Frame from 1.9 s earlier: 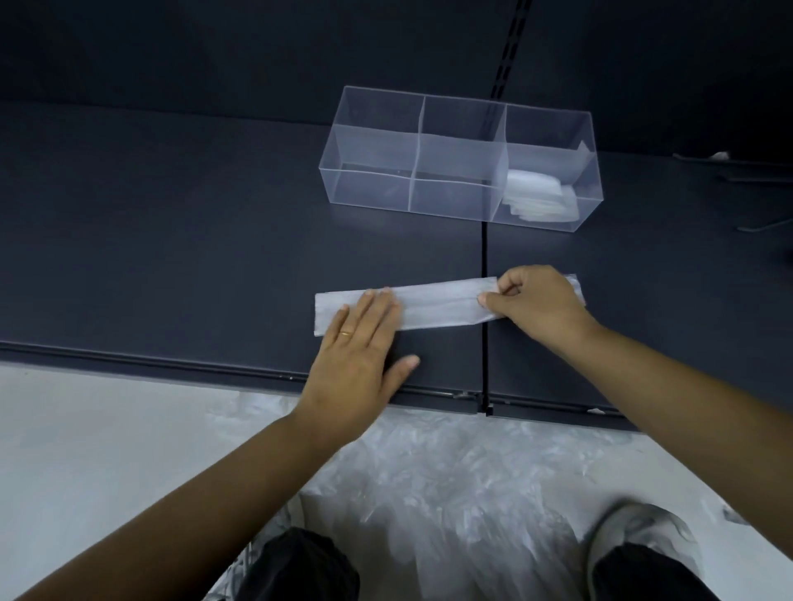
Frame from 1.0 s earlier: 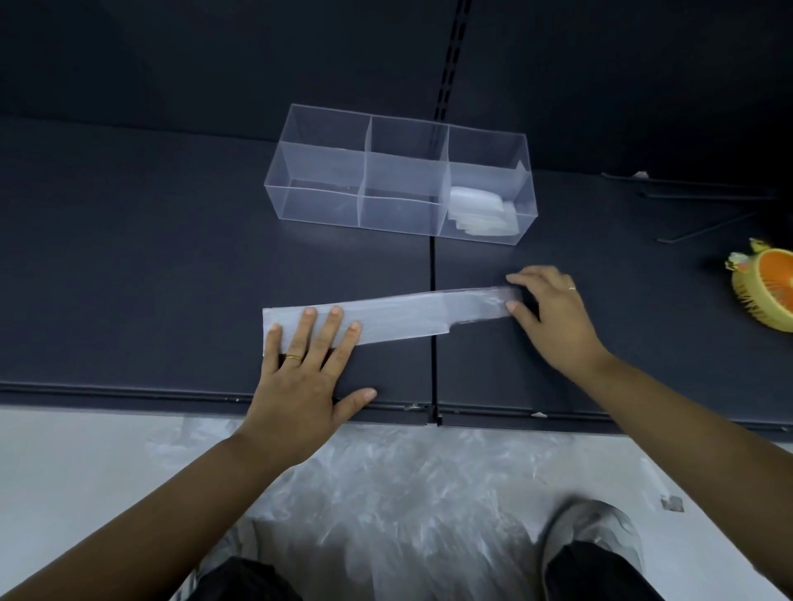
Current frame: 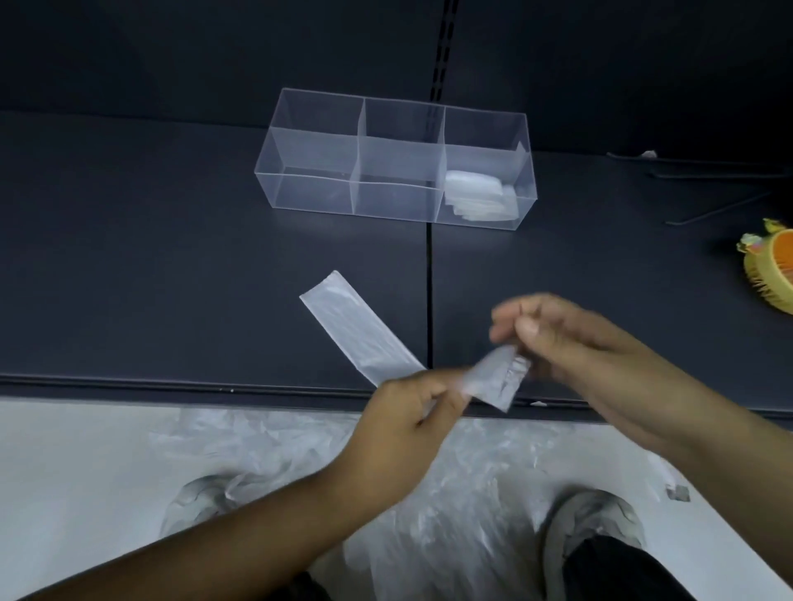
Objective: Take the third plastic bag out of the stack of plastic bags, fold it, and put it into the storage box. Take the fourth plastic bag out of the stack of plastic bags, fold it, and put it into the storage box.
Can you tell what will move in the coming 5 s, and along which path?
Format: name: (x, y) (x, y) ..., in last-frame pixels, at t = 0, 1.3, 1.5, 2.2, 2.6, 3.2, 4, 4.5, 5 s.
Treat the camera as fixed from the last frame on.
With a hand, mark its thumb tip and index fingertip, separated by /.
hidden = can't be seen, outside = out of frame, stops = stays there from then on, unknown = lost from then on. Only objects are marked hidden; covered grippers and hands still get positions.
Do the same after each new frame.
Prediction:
translucent plastic bag: (387, 353) (365, 335) (359, 327) (361, 326) (362, 323) (355, 324) (479, 183) stops
left hand: (468, 383)/(494, 377) (380, 400)/(382, 360) (368, 360)/(378, 360) (323, 314)/(312, 295) (372, 348)/(343, 293) (373, 348)/(317, 288) (394, 262)/(389, 269) (398, 370)/(382, 325) (383, 376)/(372, 319)
right hand: (519, 333)/(490, 325) (408, 346)/(408, 345) (430, 356)/(382, 305) (376, 317)/(378, 323) (364, 325)/(376, 319) (366, 332)/(378, 333) (498, 173)/(506, 180) (508, 177)/(526, 152) (418, 518)/(417, 442)

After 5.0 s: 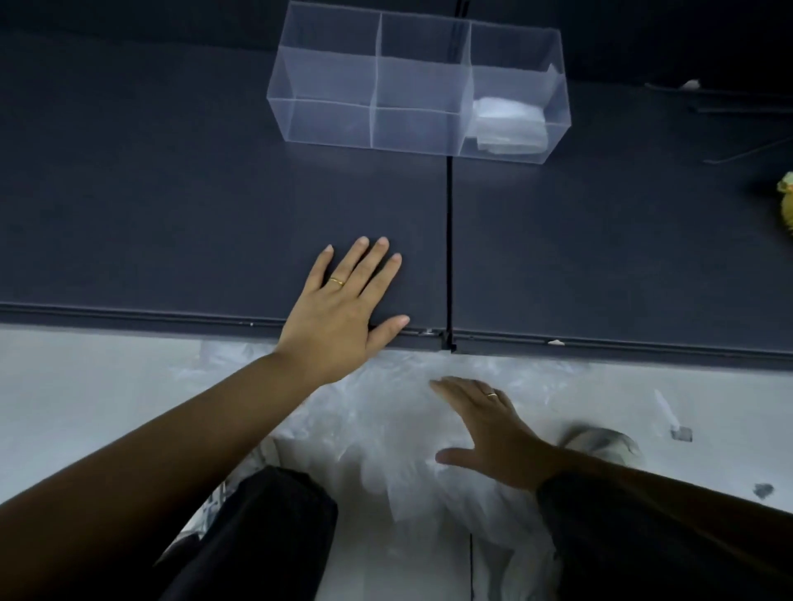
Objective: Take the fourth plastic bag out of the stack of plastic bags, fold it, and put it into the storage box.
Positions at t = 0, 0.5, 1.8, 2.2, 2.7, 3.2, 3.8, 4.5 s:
translucent plastic bag: hidden (477, 357) (412, 233) (420, 265) (403, 242) (425, 289) (367, 280) (365, 278)
left hand: (402, 313)/(390, 258) (398, 282)/(403, 258) (286, 218)/(299, 232) (452, 197)/(441, 148) (345, 151)/(377, 173) (303, 220)/(298, 205) (360, 163)/(355, 191) (291, 177)/(294, 198)
right hand: (433, 449)/(432, 382) (479, 329)/(476, 356) (547, 200)/(544, 212) (495, 161)/(503, 172) (513, 207)/(500, 231) (529, 168)/(514, 187) (464, 248)/(452, 237) (540, 229)/(541, 253)

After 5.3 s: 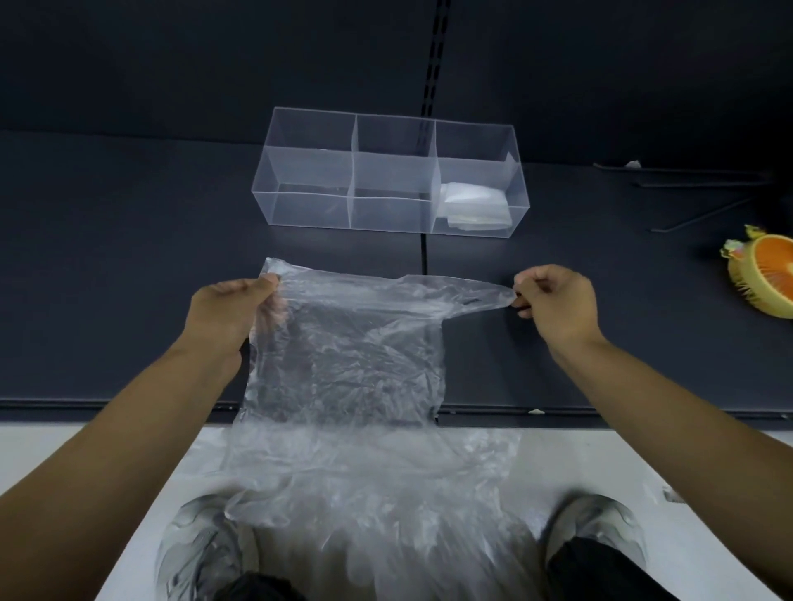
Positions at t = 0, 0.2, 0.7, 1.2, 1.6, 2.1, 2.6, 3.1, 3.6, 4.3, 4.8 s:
translucent plastic bag: (349, 359) (350, 359) (381, 365) (367, 369) (358, 364) (370, 306) (359, 306) (363, 318) (363, 318) (373, 325) (384, 335)
left hand: (280, 273)/(279, 288) (281, 277)/(280, 293) (294, 297)/(300, 315) (271, 302)/(271, 310) (269, 285)/(268, 294) (269, 227)/(277, 240) (263, 372)/(269, 377) (258, 392)/(259, 383) (260, 392)/(261, 384) (285, 408)/(282, 395) (270, 358)/(268, 350)
right hand: (524, 278)/(516, 282) (509, 276)/(522, 276) (530, 267)/(527, 262) (506, 283)/(505, 287) (518, 280)/(522, 286) (568, 203)/(581, 188) (506, 412)/(507, 377) (528, 381)/(530, 373) (526, 383)/(535, 384) (540, 349)/(533, 349) (519, 337)/(511, 305)

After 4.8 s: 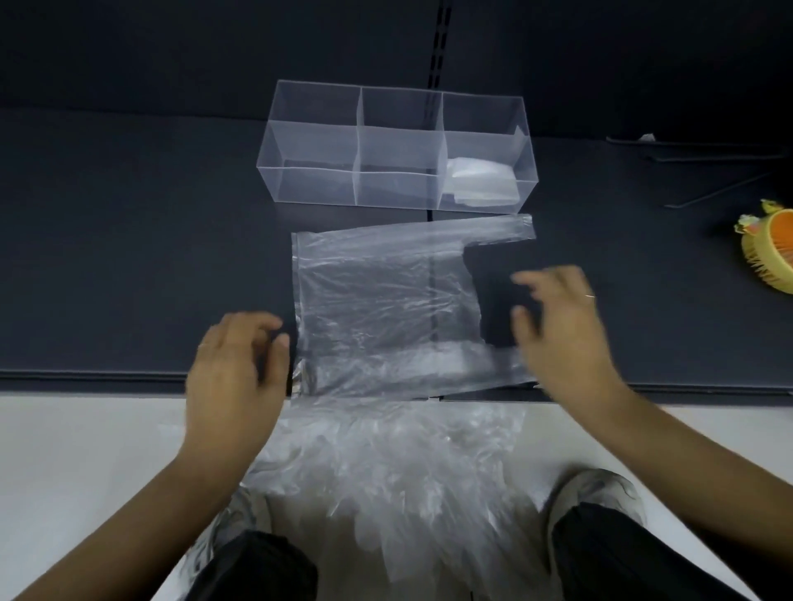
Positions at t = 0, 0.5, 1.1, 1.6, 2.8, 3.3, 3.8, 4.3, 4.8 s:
translucent plastic bag: (390, 310) (394, 310) (397, 310) (385, 310) (365, 291) (369, 289) (370, 290) (367, 288) (380, 307)
left hand: (278, 331)/(276, 323) (337, 347)/(317, 297) (339, 348)/(319, 300) (315, 397)/(338, 372) (266, 261)/(261, 249) (347, 326)/(316, 273) (348, 329)/(311, 273) (391, 350)/(369, 283) (361, 356)/(375, 337)
right hand: (525, 313)/(518, 280) (448, 330)/(470, 279) (455, 267)/(469, 226) (386, 439)/(379, 372) (491, 244)/(503, 254) (410, 253)/(410, 219) (458, 261)/(471, 219) (447, 311)/(448, 314) (402, 383)/(405, 301)

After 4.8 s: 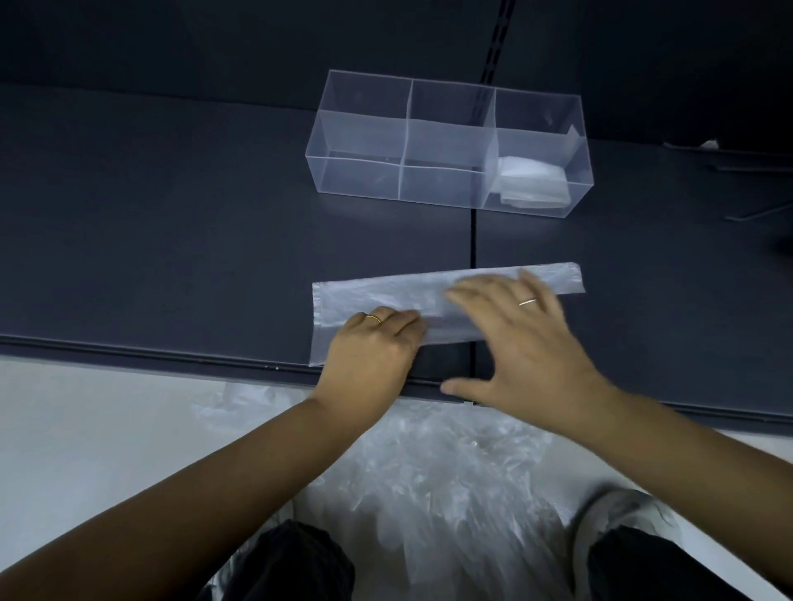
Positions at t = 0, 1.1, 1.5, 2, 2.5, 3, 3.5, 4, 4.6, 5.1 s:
translucent plastic bag: (421, 305) (435, 294) (430, 296) (439, 295) (476, 340) (456, 313) (437, 330) (434, 323) (447, 319) (435, 315)
left hand: (396, 353)/(412, 335) (414, 367)/(386, 297) (413, 366)/(386, 308) (412, 365)/(385, 308) (475, 395)/(465, 314) (518, 334)/(528, 324) (416, 290)/(434, 294) (484, 417)/(471, 339) (440, 310)/(458, 317) (426, 313)/(416, 279)
right hand: (442, 384)/(448, 300) (488, 281)/(494, 272) (435, 339)/(445, 271) (554, 275)/(557, 269) (585, 392)/(583, 378) (595, 254)/(522, 276) (483, 349)/(487, 341) (490, 349)/(494, 345) (460, 343)/(456, 325) (444, 310)/(452, 317)

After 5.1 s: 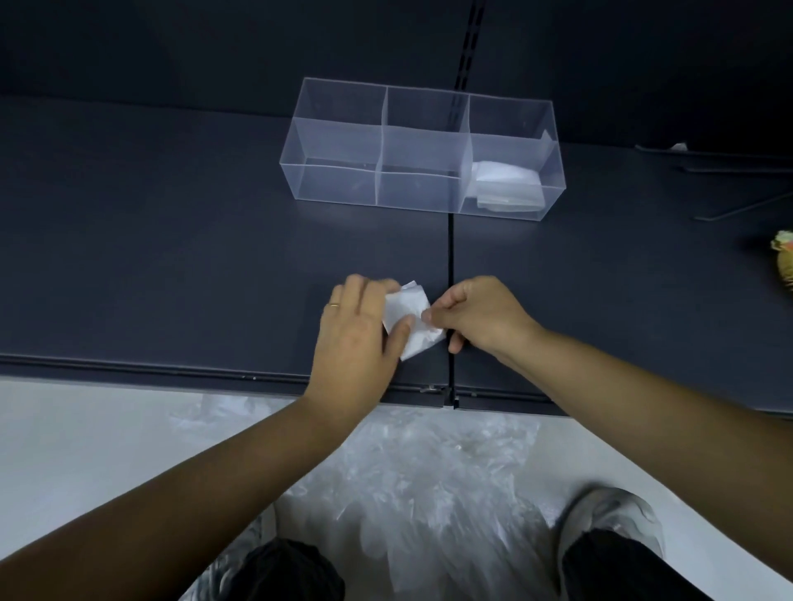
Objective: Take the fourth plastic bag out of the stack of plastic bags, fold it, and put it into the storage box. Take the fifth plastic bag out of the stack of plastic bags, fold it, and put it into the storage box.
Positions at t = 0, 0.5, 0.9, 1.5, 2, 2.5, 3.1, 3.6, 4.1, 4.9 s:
translucent plastic bag: (411, 320) (410, 317) (407, 318) (428, 324) (458, 276) (511, 177) (504, 176) stops
translucent plastic bag: hidden hidden hidden hidden hidden hidden hidden (461, 439) (452, 337) (442, 315)
left hand: (403, 318)/(393, 284) (421, 339)/(387, 279) (421, 339)/(365, 273) (443, 342)/(417, 266) (422, 276)/(424, 270) (410, 344)/(393, 302) (395, 368)/(382, 312) (376, 324)/(400, 316) (347, 290)/(352, 306) (378, 291)/(344, 255)
right hand: (423, 315)/(430, 322) (417, 325)/(436, 290) (430, 309)/(437, 309) (436, 325)/(444, 299) (475, 264)/(479, 277) (530, 169)/(548, 157) (439, 493)/(454, 434) (485, 388)/(488, 406) (547, 260)/(541, 273) (496, 316)/(495, 264)

